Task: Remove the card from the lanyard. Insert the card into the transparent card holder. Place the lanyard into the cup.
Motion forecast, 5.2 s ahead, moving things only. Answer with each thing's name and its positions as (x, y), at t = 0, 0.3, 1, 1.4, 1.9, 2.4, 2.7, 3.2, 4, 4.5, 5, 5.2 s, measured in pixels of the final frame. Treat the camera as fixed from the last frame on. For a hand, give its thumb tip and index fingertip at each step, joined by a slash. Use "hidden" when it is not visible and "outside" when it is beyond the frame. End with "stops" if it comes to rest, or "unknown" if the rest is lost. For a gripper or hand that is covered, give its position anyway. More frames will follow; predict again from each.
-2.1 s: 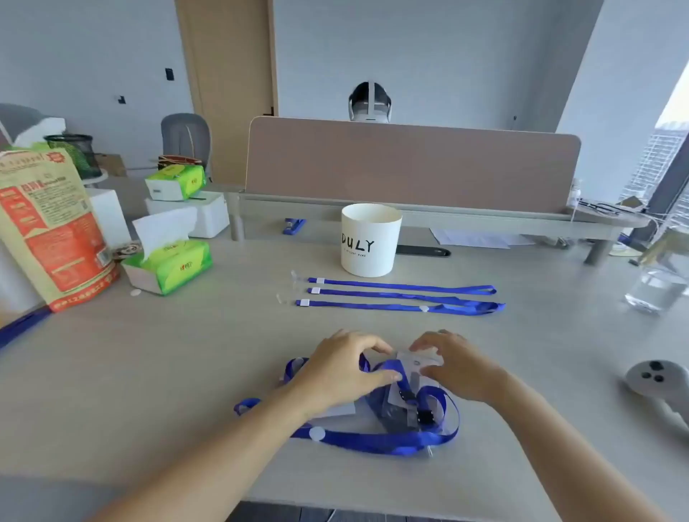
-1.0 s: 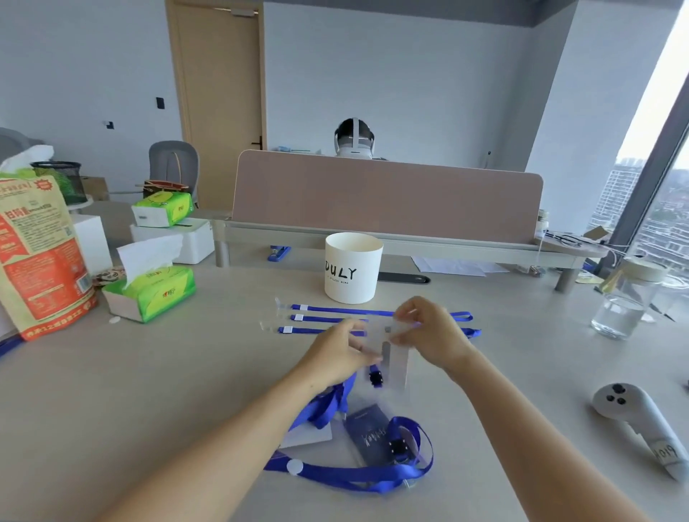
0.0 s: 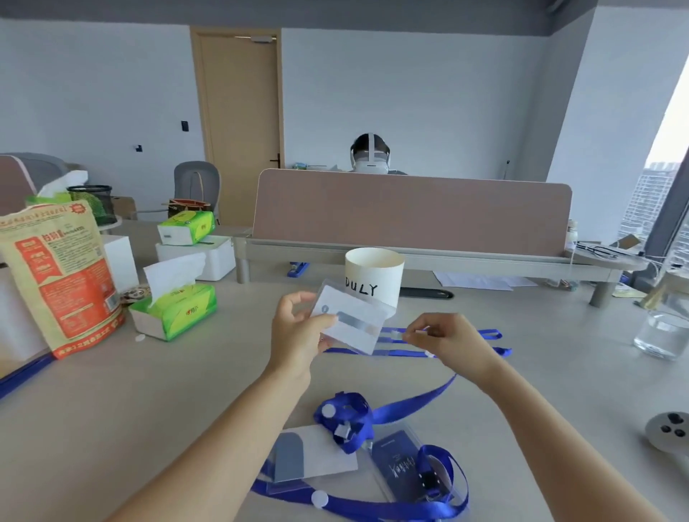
clear holder with grey-striped white card: (350, 319) (319, 367) (343, 370) (344, 367) (336, 352) (339, 361) (338, 348) (332, 347) (327, 347) (323, 352) (311, 409) (307, 417)
blue lanyard with black buckle: (398, 407) (392, 421) (384, 416) (384, 418) (384, 417) (377, 415) (377, 416) (377, 413) (386, 404) (392, 419) (406, 382) (404, 371)
left hand: (332, 319)/(316, 298) (296, 357)/(298, 324) (362, 369)/(367, 355) (359, 367)/(358, 355) (354, 364)/(357, 357) (347, 357)/(343, 358) (349, 350)/(339, 358) (346, 346)/(340, 355) (345, 338)/(333, 342) (345, 338)/(331, 338) (346, 375)/(330, 368) (333, 395)/(329, 382)
right hand: (404, 334)/(404, 343) (372, 371)/(371, 373) (371, 365)/(361, 370) (370, 364)/(357, 367) (365, 356)/(355, 363) (357, 353)/(350, 360) (359, 352)/(350, 356) (361, 347)/(353, 353) (371, 341)/(367, 351) (373, 343)/(367, 350) (430, 318)/(418, 321) (415, 294)/(405, 300)

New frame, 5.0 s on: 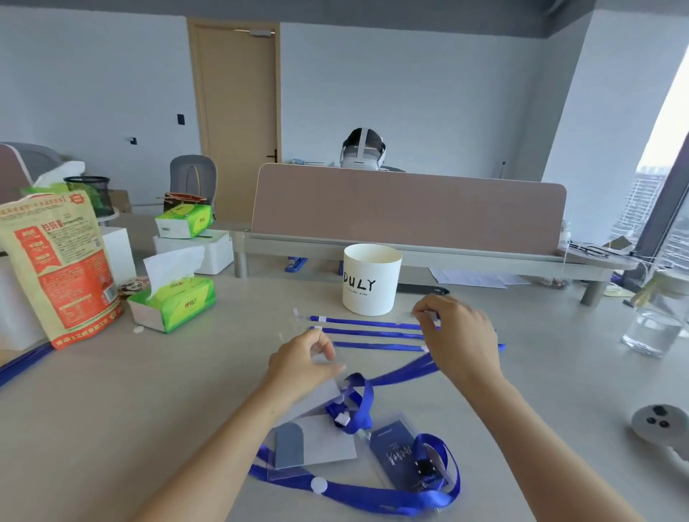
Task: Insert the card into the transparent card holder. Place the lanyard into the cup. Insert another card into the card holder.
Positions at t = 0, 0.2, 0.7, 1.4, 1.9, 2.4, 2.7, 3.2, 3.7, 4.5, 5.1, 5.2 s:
clear holder with grey-striped white card: (311, 398) (307, 407) (274, 406) (274, 406) (274, 406) (274, 406) (274, 406) (274, 406) (264, 421) (234, 383) (280, 330) (291, 331)
blue lanyard with black buckle: (404, 373) (403, 363) (409, 324) (374, 312) (392, 271) (374, 240) hidden hidden hidden hidden hidden hidden
blue lanyard with clear clip: (393, 347) (393, 347) (393, 347) (393, 347) (393, 347) (393, 347) (393, 347) (393, 347) (393, 347) (405, 348) (441, 367) (445, 366)
left hand: (345, 367)/(330, 360) (332, 387)/(328, 374) (400, 364)/(384, 366) (359, 283)/(363, 280) (354, 251)/(357, 243) (361, 227)/(355, 231) (362, 223)/(360, 234) (336, 276)/(337, 273) (305, 430)/(292, 378) (259, 378)/(276, 346) (308, 341)/(286, 297) (320, 349)/(297, 303)
right hand: (429, 311)/(417, 314) (414, 288)/(405, 294) (392, 229)/(380, 235) (400, 307)/(398, 311) (389, 279)/(389, 284) (381, 237)/(380, 236) (383, 232)/(382, 240) (354, 281)/(350, 282) (332, 366)/(326, 363) (304, 340)/(303, 332) (342, 352)/(340, 351) (349, 342)/(345, 344)

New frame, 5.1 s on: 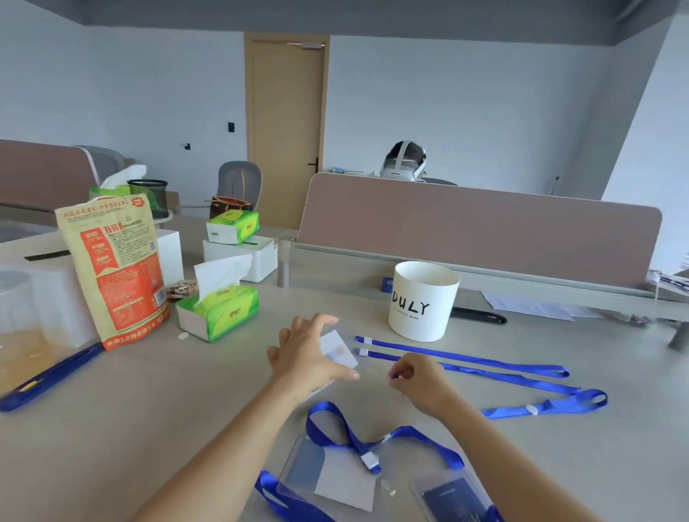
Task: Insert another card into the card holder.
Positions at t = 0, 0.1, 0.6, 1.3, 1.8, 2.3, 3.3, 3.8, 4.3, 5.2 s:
clear holder with grey-striped white card: (332, 356) (342, 359) (361, 363) (369, 367) (369, 368) (365, 367) (365, 370) (365, 371) (368, 369) (291, 366)
left hand: (359, 371)/(337, 318) (371, 380)/(348, 325) (372, 388)/(372, 328) (377, 394)/(386, 331) (387, 369)/(392, 353) (392, 364)/(390, 352) (383, 366)/(377, 370) (385, 369)/(379, 371) (387, 371)/(378, 372) (338, 327)/(362, 316)
right hand: (393, 384)/(391, 382) (403, 374)/(398, 376) (408, 362)/(404, 372) (397, 362)/(398, 367) (395, 368)/(394, 370) (399, 363)/(388, 361) (394, 369)/(386, 368) (395, 369)/(388, 368) (396, 366)/(389, 369) (417, 389)/(418, 383)

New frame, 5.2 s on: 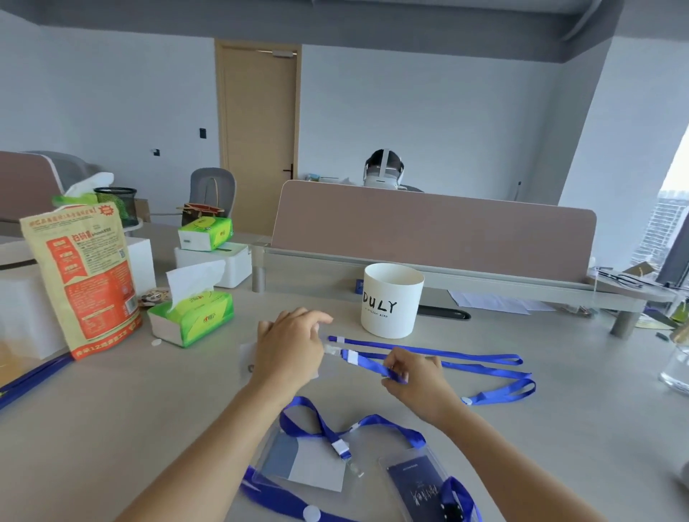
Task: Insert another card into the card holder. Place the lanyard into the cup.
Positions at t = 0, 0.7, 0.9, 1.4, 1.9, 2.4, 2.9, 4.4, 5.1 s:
clear holder with grey-striped white card: (264, 363) (63, 431) (48, 443) (36, 457) (40, 446) (58, 429) stops
blue lanyard with clear clip: (463, 399) (290, 317) (274, 320) (256, 322) (250, 338) (233, 345) stops
clear holder with white and blue-grey card: (307, 463) (307, 463) (307, 463) (307, 463) (307, 463) (307, 463) (307, 463) (352, 385) (344, 402)
blue lanyard with white clasp: (347, 429) (347, 429) (347, 429) (347, 429) (347, 429) (347, 429) (376, 423) (393, 376) (421, 388)
left hand: (309, 325)/(332, 314) (93, 374)/(127, 353) (81, 381)/(113, 363) (86, 396)/(91, 390) (97, 376)/(109, 373) (281, 369)/(277, 357) (368, 422)/(364, 411) (382, 413)/(380, 380) (344, 372)/(371, 356)
right hand: (383, 380)/(384, 374) (301, 315)/(317, 344) (287, 320)/(314, 319) (282, 298)/(283, 308) (277, 317)/(273, 313) (306, 338)/(306, 338) (379, 421)/(379, 417) (387, 388)/(393, 385) (378, 400)/(373, 407)

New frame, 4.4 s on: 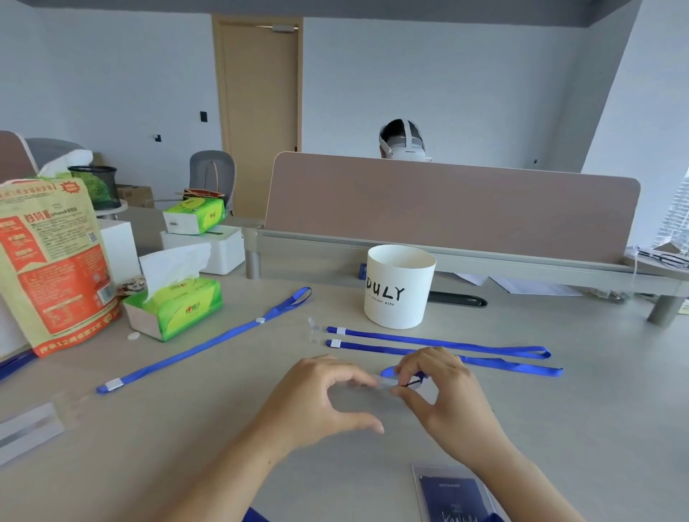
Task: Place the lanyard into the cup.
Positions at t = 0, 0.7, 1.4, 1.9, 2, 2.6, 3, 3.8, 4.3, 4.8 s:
clear holder with white and blue-grey card: (350, 390) (342, 407) (350, 397) (347, 377) (343, 362) (349, 355) (349, 351) (344, 352) (320, 398) (292, 414)
blue lanyard with white clasp: (401, 376) (431, 403) (513, 474) (506, 477) (507, 477) (515, 485) (531, 493) (425, 469) (382, 495) (224, 492)
left hand: (386, 426)/(384, 383) (341, 372)/(374, 352) (371, 394)/(374, 384) (370, 386)/(375, 377) (368, 385)/(374, 379) (371, 378)/(376, 372) (371, 371)/(368, 374) (367, 346)/(358, 348) (328, 383)/(331, 352) (334, 409)/(343, 395)
right hand: (393, 391)/(400, 389) (382, 406)/(375, 415) (382, 392)/(373, 403) (379, 384)/(370, 390) (380, 383)/(371, 389) (379, 380)/(371, 384) (380, 374)/(375, 383) (393, 364)/(393, 380) (377, 345)/(370, 357) (340, 272)/(337, 270)

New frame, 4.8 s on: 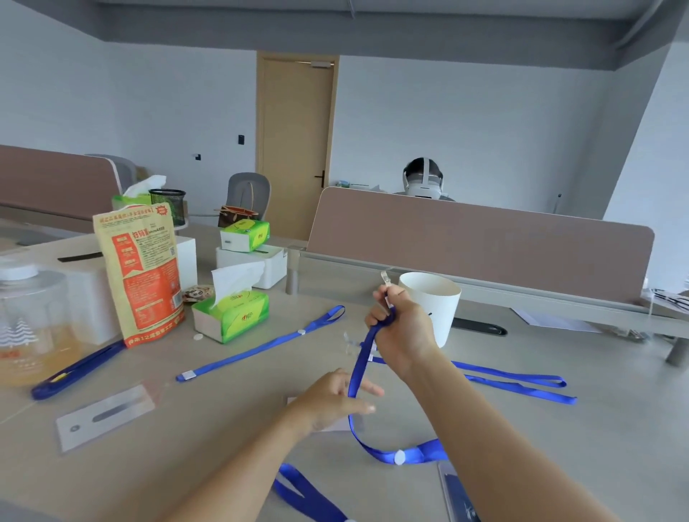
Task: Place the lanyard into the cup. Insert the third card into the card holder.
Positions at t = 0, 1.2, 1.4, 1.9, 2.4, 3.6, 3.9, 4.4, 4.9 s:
clear holder with white and blue-grey card: (326, 418) (318, 420) (318, 420) (318, 420) (318, 420) (346, 400) (370, 383) (385, 384) (382, 381)
blue lanyard with white clasp: (361, 414) (428, 274) (428, 271) hidden hidden hidden hidden hidden hidden
blue lanyard with clear clip: (495, 383) (495, 383) (495, 383) (495, 383) (475, 357) (492, 378) (524, 390) stops
left hand: (374, 409)/(381, 399) (415, 263)/(419, 259) (420, 262)/(423, 258) (419, 270)/(419, 266) (365, 381)/(358, 352) (372, 405)/(365, 352) (385, 397)/(383, 339) (389, 400)/(412, 345) (393, 397)/(405, 338)
right hand: (385, 295)/(384, 294) (432, 268)/(437, 276) (433, 271)/(437, 276) (444, 277)/(427, 280) (387, 356)/(375, 349) (399, 377)/(406, 376) (426, 393)/(421, 386) (422, 377)/(417, 382) (423, 375)/(420, 383)

